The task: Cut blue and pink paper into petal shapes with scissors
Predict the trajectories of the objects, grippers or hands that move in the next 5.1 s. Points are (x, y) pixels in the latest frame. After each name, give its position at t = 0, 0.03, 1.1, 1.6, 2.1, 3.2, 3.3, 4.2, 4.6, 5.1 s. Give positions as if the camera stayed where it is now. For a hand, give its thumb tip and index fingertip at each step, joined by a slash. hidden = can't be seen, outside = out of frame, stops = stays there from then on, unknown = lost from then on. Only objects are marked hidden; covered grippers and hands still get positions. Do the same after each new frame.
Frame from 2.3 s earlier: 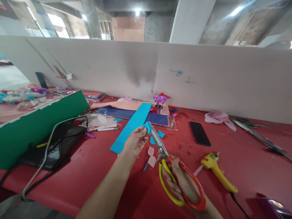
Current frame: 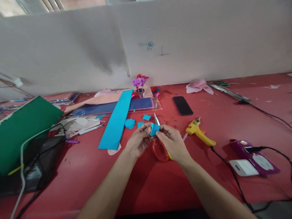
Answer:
long blue paper strip: (117, 119) (117, 119) (117, 119) (117, 119) (117, 119) (118, 111) (114, 111) (86, 123) stops
small blue folded paper petal: (154, 129) (154, 129) (147, 126) (148, 128) (147, 127) (145, 120) (145, 120) (142, 123) (138, 126) (139, 124)
left hand: (154, 128)/(152, 126) (154, 129)/(152, 126) (145, 125)/(144, 124) (134, 125)/(135, 123) (126, 120)/(129, 116) (115, 125)/(108, 115) (109, 123)/(105, 115) (137, 124)/(139, 124) (130, 128)/(134, 127) (136, 129)/(138, 129)
right hand: (155, 131)/(153, 132) (155, 132)/(153, 132) (156, 136)/(155, 137) (154, 130)/(154, 130) (151, 128)/(149, 125) (149, 123)/(149, 123) (150, 122)/(150, 123) (143, 122)/(142, 123) (141, 126)/(140, 125) (148, 122)/(148, 122)

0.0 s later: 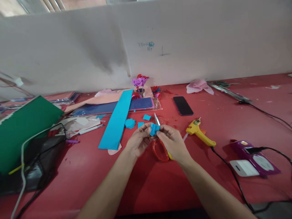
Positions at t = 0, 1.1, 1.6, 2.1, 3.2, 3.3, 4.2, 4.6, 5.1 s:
long blue paper strip: (117, 119) (117, 119) (117, 119) (117, 119) (118, 111) (114, 111) (86, 122) stops
small blue folded paper petal: (154, 129) (147, 126) (148, 128) (147, 127) (145, 120) (145, 120) (142, 123) (139, 126) (139, 124)
left hand: (155, 129)/(153, 126) (146, 125)/(144, 124) (134, 124)/(136, 123) (127, 120)/(129, 116) (115, 124)/(108, 115) (109, 123)/(105, 115) (138, 123)/(140, 124) (130, 127)/(134, 127) (136, 129)/(138, 129)
right hand: (155, 132)/(153, 132) (156, 136)/(155, 137) (154, 130)/(154, 130) (151, 128)/(149, 125) (149, 123)/(149, 123) (150, 122)/(150, 123) (143, 122)/(143, 123) (141, 126)/(140, 125) (149, 122)/(148, 122)

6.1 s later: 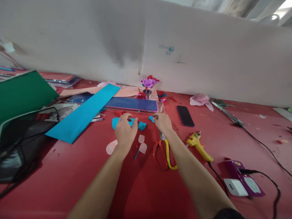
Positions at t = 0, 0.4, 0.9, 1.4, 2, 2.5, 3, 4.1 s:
small blue paper square: (152, 119) (151, 117) (151, 132) (153, 132) (159, 129) (156, 129) (156, 130) (154, 132)
small pink paper petal: (141, 139) (141, 139) (141, 139) (141, 139) (141, 139) (142, 138) (149, 133) (154, 130)
left hand: (135, 119)/(132, 117) (126, 118)/(125, 114) (151, 130)/(151, 129) (153, 130)/(151, 130) (138, 136)/(141, 136) (137, 137)/(141, 136) (147, 131)/(146, 129) (153, 131)/(151, 127)
right hand: (155, 119)/(153, 117) (156, 119)/(153, 117) (151, 132)/(151, 130) (154, 131)/(155, 131) (158, 129)/(158, 128) (157, 131)/(157, 129) (155, 133)/(155, 129) (154, 132)/(153, 128)

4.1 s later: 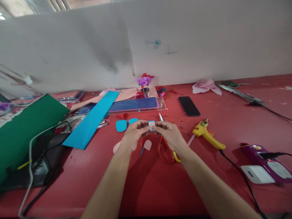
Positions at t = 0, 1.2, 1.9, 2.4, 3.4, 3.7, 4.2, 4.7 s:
small blue paper square: (152, 127) (152, 125) (159, 123) (155, 126) (155, 127) (154, 127) (151, 124) (151, 124)
right hand: (153, 128)/(151, 124) (155, 126)/(153, 123) (162, 118)/(161, 119) (155, 125)/(156, 123) (155, 124)/(156, 123) (155, 124)/(155, 123) (157, 130)/(150, 127) (157, 130)/(148, 127)

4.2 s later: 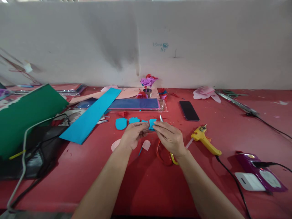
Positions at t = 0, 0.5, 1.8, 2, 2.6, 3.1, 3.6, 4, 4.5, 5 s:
scissors with red and yellow handles: (165, 142) (165, 142) (165, 142) (165, 142) (165, 142) (165, 142) (165, 142) (165, 142) (166, 140) (175, 140)
small blue paper square: (152, 124) (152, 125) (155, 122) (154, 121) (153, 122) (151, 121) (152, 125) (153, 126) (150, 123) (141, 117)
small pink paper petal: hidden hidden (150, 124) (152, 125) (152, 127) (151, 126) (151, 136) stops
left hand: (150, 123)/(149, 125) (151, 124)/(150, 125) (151, 122)/(149, 123) (153, 125)/(150, 123) (153, 124)/(150, 122) (153, 123)/(150, 123) (154, 125)/(153, 124) (154, 126)/(155, 125) (151, 123)/(148, 124) (141, 117)/(139, 119)
right hand: (158, 130)/(151, 127) (158, 131)/(150, 127) (156, 125)/(156, 125) (155, 126)/(154, 125) (154, 127)/(153, 126) (154, 127)/(152, 125) (155, 126)/(155, 126) (156, 124)/(155, 124) (162, 141)/(163, 135) (167, 142)/(170, 129)

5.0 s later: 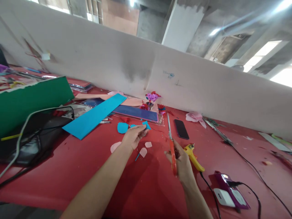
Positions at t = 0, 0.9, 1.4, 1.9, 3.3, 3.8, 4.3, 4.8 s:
scissors with red and yellow handles: (172, 149) (165, 142) hidden hidden (162, 142) (161, 142) (168, 140) (175, 137)
small blue paper square: (146, 125) (156, 118) (153, 119) (154, 120) (151, 120) (151, 121) (153, 123) (162, 143)
left hand: (146, 125)/(144, 126) (158, 118)/(155, 119) (155, 119)/(153, 120) (155, 119)/(154, 121) (152, 118)/(151, 121) (152, 118)/(151, 120) (156, 123)/(153, 125) (161, 144)/(162, 142)
right hand: (165, 151)/(167, 140) (163, 142)/(157, 136) unknown

